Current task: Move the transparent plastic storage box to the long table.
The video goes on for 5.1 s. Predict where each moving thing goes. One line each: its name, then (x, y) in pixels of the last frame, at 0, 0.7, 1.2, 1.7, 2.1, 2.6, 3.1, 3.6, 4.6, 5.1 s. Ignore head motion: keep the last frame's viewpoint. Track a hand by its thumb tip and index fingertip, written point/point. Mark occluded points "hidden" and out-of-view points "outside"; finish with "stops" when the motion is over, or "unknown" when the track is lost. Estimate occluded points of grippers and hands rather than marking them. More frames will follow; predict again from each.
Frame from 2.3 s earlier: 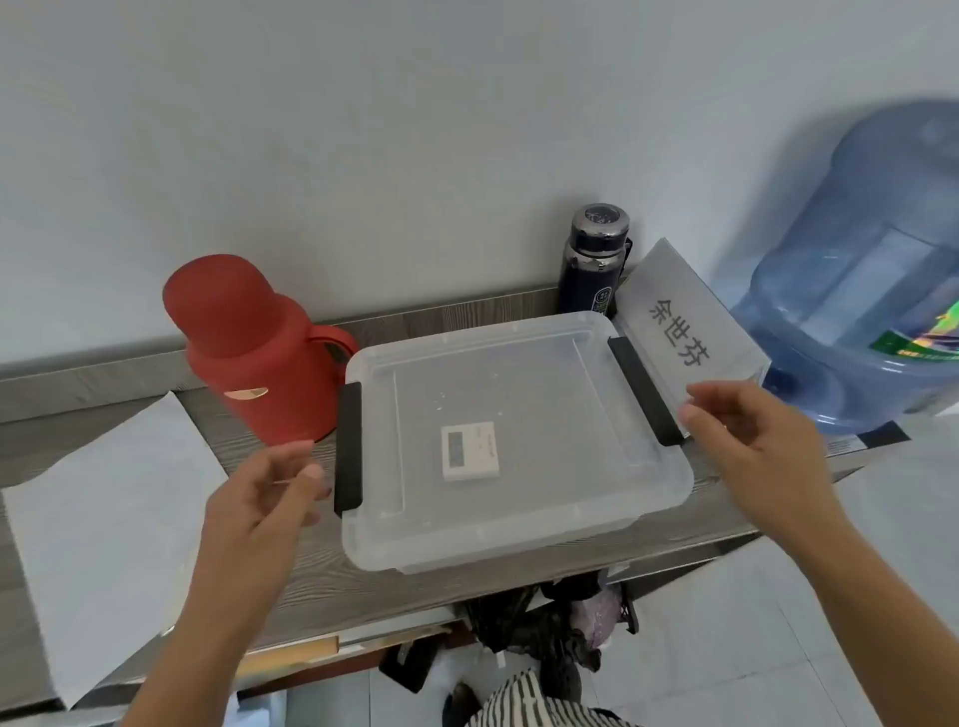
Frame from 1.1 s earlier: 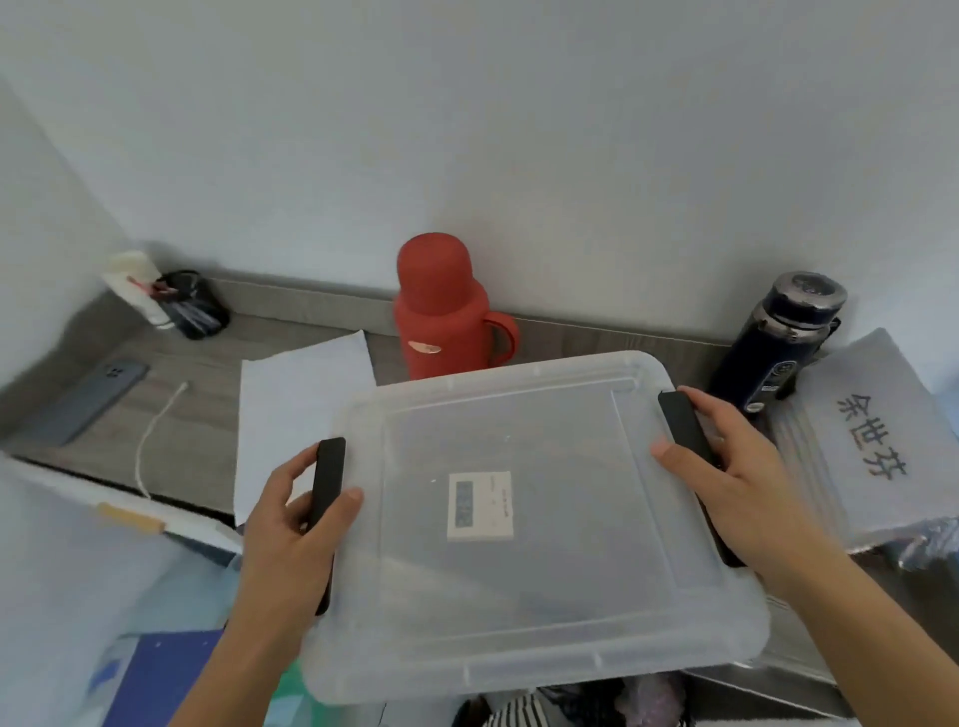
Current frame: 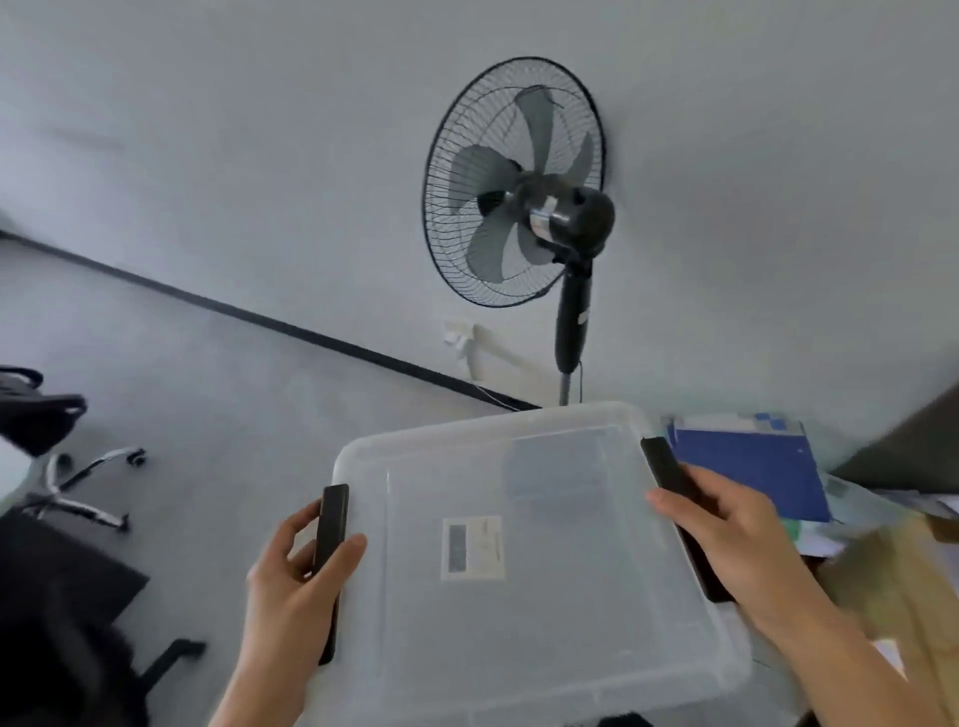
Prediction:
transparent plastic storage box: (521, 577) (275, 357) (165, 280) (132, 214) (80, 187) (4, 160) outside outside outside outside
transparent plastic lid: (518, 567) (267, 347) (154, 270) (122, 204) (70, 178) outside outside outside outside outside
small white box with display: (472, 549) (241, 355) (134, 285) (108, 215) (56, 190) outside outside outside outside outside
left hand: (364, 536)/(340, 499) (152, 362)/(122, 355) (53, 284)/(26, 279) (47, 208)/(28, 205) (2, 186)/outside outside outside outside outside outside
right hand: (648, 495)/(642, 476) (314, 273)/(316, 256) (193, 218)/(192, 206) (157, 164)/(157, 157) (94, 143)/(94, 139) (22, 125)/(21, 119) outside outside outside outside

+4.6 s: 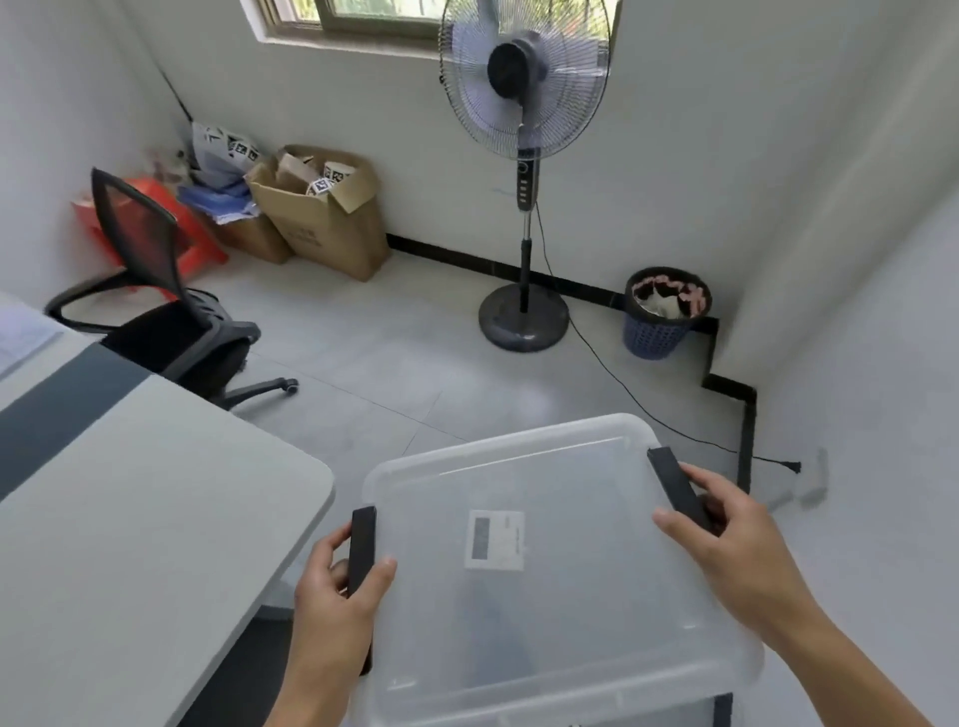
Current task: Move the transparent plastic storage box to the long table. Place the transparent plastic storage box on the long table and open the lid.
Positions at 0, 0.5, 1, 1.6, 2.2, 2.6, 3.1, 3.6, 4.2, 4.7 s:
transparent plastic storage box: (545, 582) (443, 324) (333, 247) (187, 340) (120, 425) stops
transparent plastic lid: (542, 570) (433, 302) (320, 224) (168, 320) (93, 410) (94, 418) (91, 417) (52, 412) outside outside
small white box with display: (494, 540) (405, 320) (300, 265) (163, 379) (114, 475) (111, 487) stops
left hand: (397, 557)/(370, 519) (332, 314)/(309, 300) (260, 263)/(228, 259) (156, 384)/(115, 421) (125, 445)/(99, 503) (135, 455)/(110, 513) (137, 450)/(107, 506) (79, 457)/(72, 452) (106, 487)/(108, 516) (90, 480)/(112, 512)
right hand: (653, 514)/(661, 467) (497, 262)/(501, 237) (344, 181)/(334, 175) (148, 269)/(133, 273) (31, 384)/(10, 400) (27, 395)/(27, 404) (19, 388)/outside (3, 363)/outside outside outside

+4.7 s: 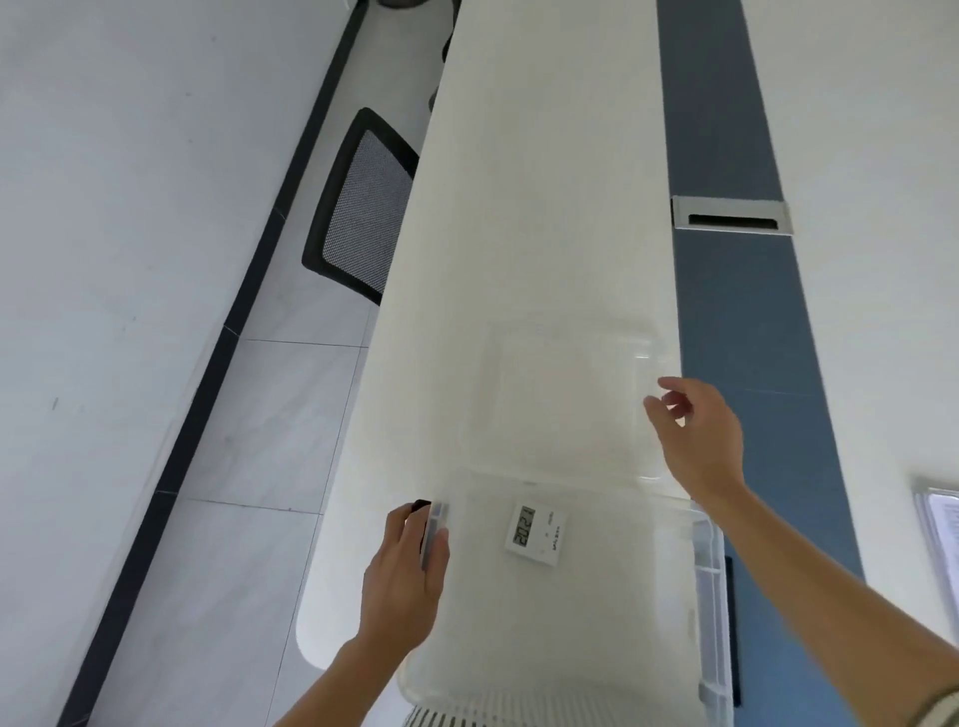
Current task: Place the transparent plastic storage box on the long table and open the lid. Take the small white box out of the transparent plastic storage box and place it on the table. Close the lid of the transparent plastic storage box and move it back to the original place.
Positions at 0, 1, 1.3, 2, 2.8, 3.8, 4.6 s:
small white box with display: (535, 532) (572, 588) (547, 639) (522, 649) (740, 567) (808, 405) (808, 410)
left hand: (441, 530)/(441, 509) (488, 623)/(478, 545) outside/(544, 631) (466, 650)/(494, 659) (673, 551)/(682, 543) (625, 488)/(605, 469) (440, 551)/(421, 516)
right hand: (653, 401)/(659, 386) (582, 604)/(553, 582) (564, 695)/(522, 633) (565, 693)/(525, 671) (762, 648)/(810, 580) (801, 393)/(846, 383) (668, 401)/(666, 404)

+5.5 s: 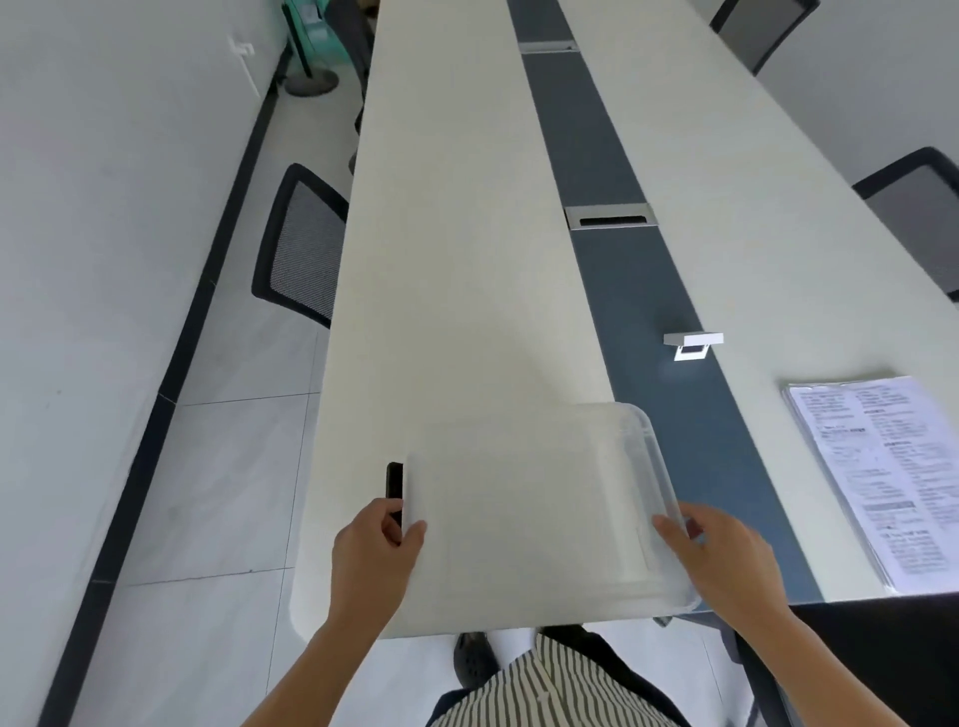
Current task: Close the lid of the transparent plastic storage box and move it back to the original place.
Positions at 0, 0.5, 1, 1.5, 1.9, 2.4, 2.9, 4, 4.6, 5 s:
transparent plastic storage box: (539, 528) (539, 528) (539, 528) (539, 528) (526, 525) (524, 534) (482, 593) outside outside outside
transparent plastic lid: (539, 513) (534, 517) (533, 514) (532, 514) (527, 513) (525, 523) (480, 578) outside outside outside
left hand: (419, 521)/(410, 512) (417, 525)/(402, 515) (417, 509)/(403, 520) (416, 514)/(387, 480) (412, 509)/(406, 514) (407, 521)/(400, 523) (335, 628)/(322, 614) outside outside outside
right hand: (660, 515)/(675, 537) (651, 519)/(654, 513) (650, 515)/(660, 520) (637, 513)/(667, 485) (630, 510)/(648, 518) (630, 515)/(651, 519) (596, 547)/(604, 516) outside/(6, 694) outside outside/(3, 238)

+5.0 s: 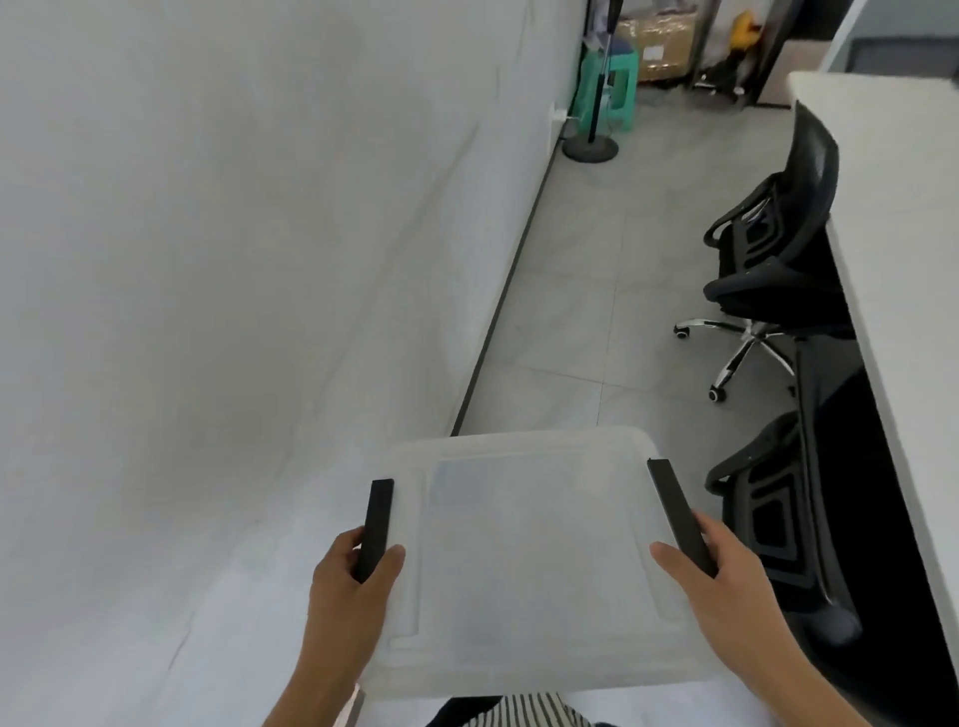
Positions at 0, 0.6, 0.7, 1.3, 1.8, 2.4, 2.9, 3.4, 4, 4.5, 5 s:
transparent plastic storage box: (532, 565) (614, 248) (620, 215) (628, 90) (662, 49) (677, 5) outside outside outside outside outside
transparent plastic lid: (532, 556) (613, 256) (618, 223) (628, 99) (661, 58) (676, 13) outside outside outside outside outside
left hand: (396, 545)/(388, 529) (536, 218)/(527, 216) (545, 191)/(535, 190) (576, 72)/(570, 73) (622, 26)/(618, 28) outside outside outside outside outside outside
right hand: (651, 547)/(659, 523) (691, 240)/(701, 237) (692, 205)/(699, 199) (683, 84)/(693, 75) (706, 44)/(716, 48) outside outside outside outside outside outside

